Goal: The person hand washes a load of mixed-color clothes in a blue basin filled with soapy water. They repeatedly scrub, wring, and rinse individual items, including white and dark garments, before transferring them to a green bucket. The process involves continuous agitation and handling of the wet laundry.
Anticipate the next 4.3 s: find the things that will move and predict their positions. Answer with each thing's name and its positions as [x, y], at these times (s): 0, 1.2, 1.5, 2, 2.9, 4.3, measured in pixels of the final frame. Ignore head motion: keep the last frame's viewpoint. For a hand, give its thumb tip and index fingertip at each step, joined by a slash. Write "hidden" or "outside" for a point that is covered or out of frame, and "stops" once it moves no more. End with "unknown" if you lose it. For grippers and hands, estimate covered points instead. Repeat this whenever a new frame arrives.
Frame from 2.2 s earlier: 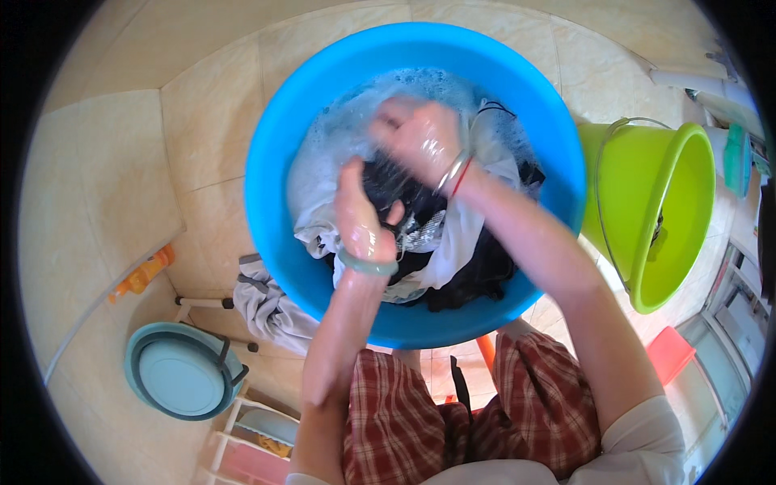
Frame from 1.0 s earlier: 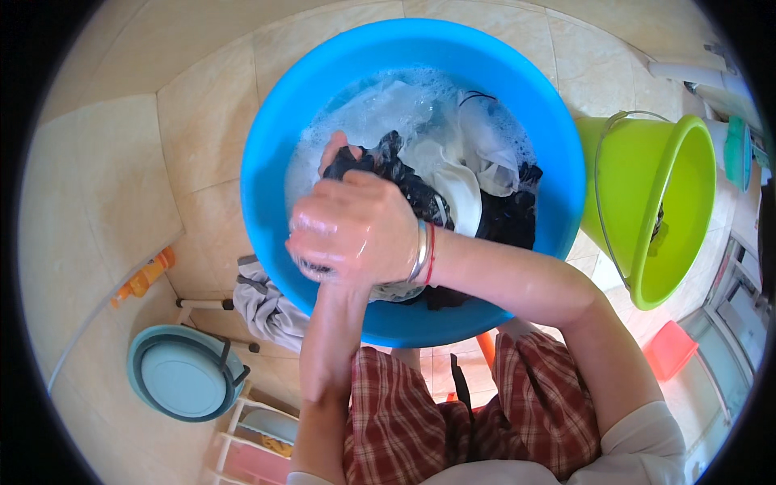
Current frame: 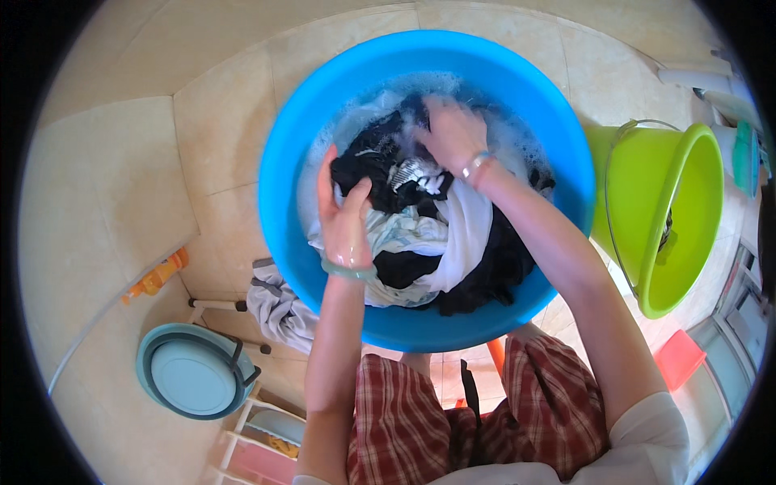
black garment with silver-white print: [388, 164] [402, 156] [391, 164] [422, 145] [389, 134] [384, 141]
left hand: [365, 179]/[336, 148] [315, 210]/[319, 162] [328, 202]/[333, 155] [316, 210]/[316, 168] [376, 150]/[354, 111] [361, 154]/[331, 134]
right hand: [413, 133]/[426, 112] [486, 111]/[484, 94] [412, 186]/[402, 157] [647, 126]/[620, 90] [420, 124]/[424, 112] [427, 142]/[428, 114]

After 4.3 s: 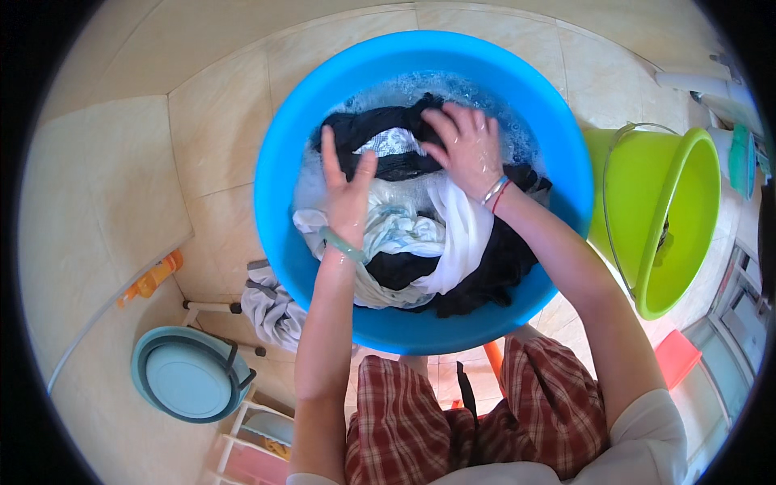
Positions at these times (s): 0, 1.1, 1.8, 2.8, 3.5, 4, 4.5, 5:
black garment with silver-white print: [388, 139] [419, 189] [441, 212] [444, 241] [436, 278] [433, 272] [440, 262] [406, 225]
left hand: [365, 152]/[334, 130] [361, 191]/[399, 164] [360, 186]/[403, 169] [471, 249]/[470, 239] [491, 316]/[485, 315] [475, 295]/[472, 293] [471, 290]/[472, 286] [349, 185]/[361, 184]
right hand: [431, 141]/[433, 114] [459, 134]/[438, 105] [450, 185]/[442, 157] [451, 172]/[421, 174] [377, 248]/[408, 280] [373, 243]/[409, 269] [383, 232]/[418, 260] [437, 212]/[408, 206]

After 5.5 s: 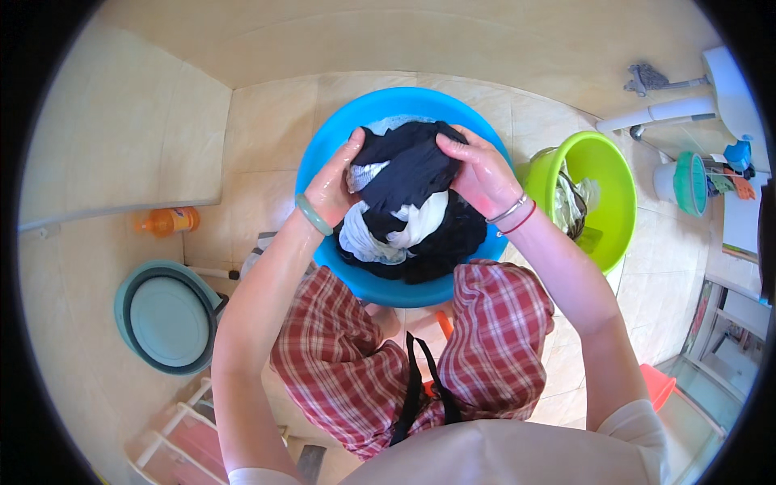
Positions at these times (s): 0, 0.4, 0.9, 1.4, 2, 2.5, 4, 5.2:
black garment with silver-white print: [404, 166] [465, 147] [598, 155] [600, 186] [585, 192] stops
white garment with dark trim: [422, 218] [422, 218] [422, 218] [422, 218] [422, 218] [422, 218] [424, 193] [471, 189]
white cloth with blue pattern: [361, 236] [361, 236] [361, 236] [361, 236] [361, 236] [361, 236] [394, 233] [380, 227]
left hand: [359, 131]/[379, 133] [424, 107]/[440, 113] [574, 125]/[579, 134] [590, 178]/[579, 161] [525, 227]/[523, 221] outside [377, 235]/[390, 203] [367, 230]/[356, 184]
right hand: [445, 136]/[429, 127] [508, 109]/[499, 102] [648, 140]/[630, 127] [623, 189]/[618, 181] [631, 221]/[613, 221] outside [421, 227]/[430, 213] [539, 168]/[521, 170]

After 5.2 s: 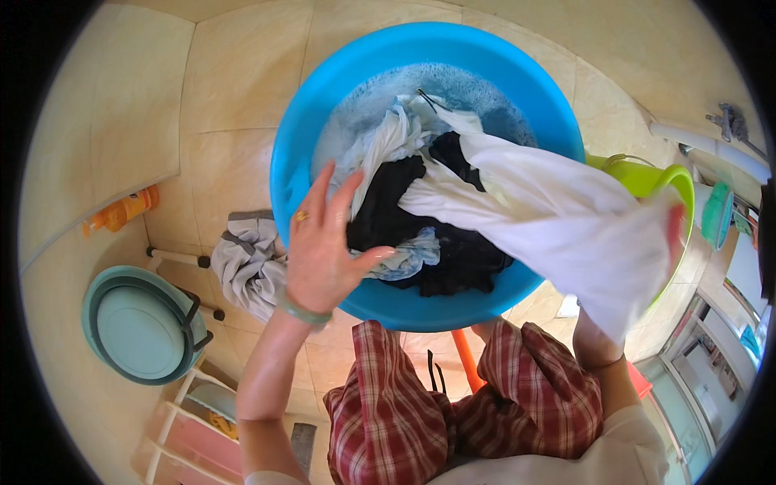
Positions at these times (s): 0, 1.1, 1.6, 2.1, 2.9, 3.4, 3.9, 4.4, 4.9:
white garment with dark trim: [533, 206] [444, 163] [410, 144] [394, 137] [402, 137] [411, 132] [432, 182] [448, 159] [405, 139]
white cloth with blue pattern: [400, 252] [424, 244] [427, 253] stops
left hand: [377, 248]/[365, 182] [418, 324]/[445, 317] [384, 228]/[391, 208] [342, 152]/[338, 136] [313, 170]/[308, 142] [374, 155]/[352, 128] [380, 232]/[367, 211] [382, 170]/[371, 137] [403, 144]/[393, 103]
right hand: [649, 240]/[625, 230] [525, 163]/[514, 156] [415, 209]/[426, 154] [475, 261]/[480, 243] [483, 121]/[482, 113] [454, 139]/[473, 102] [492, 217]/[506, 205] [525, 135]/[531, 128] [426, 129]/[435, 97]

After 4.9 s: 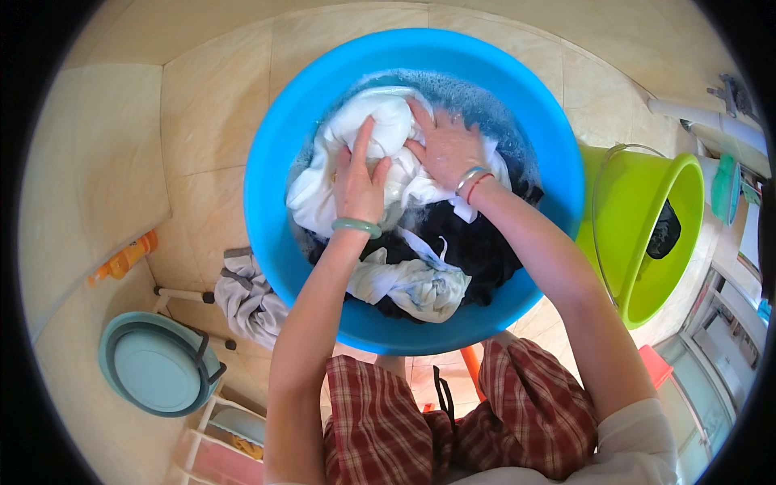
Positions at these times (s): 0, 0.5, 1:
white garment with dark trim: [388, 158] [392, 160] [413, 199]
left hand: [388, 163]/[371, 121] [357, 144]/[354, 126] [358, 155]/[407, 139]
right hand: [411, 143]/[417, 106] [412, 136]/[415, 121] [339, 292]/[341, 276]

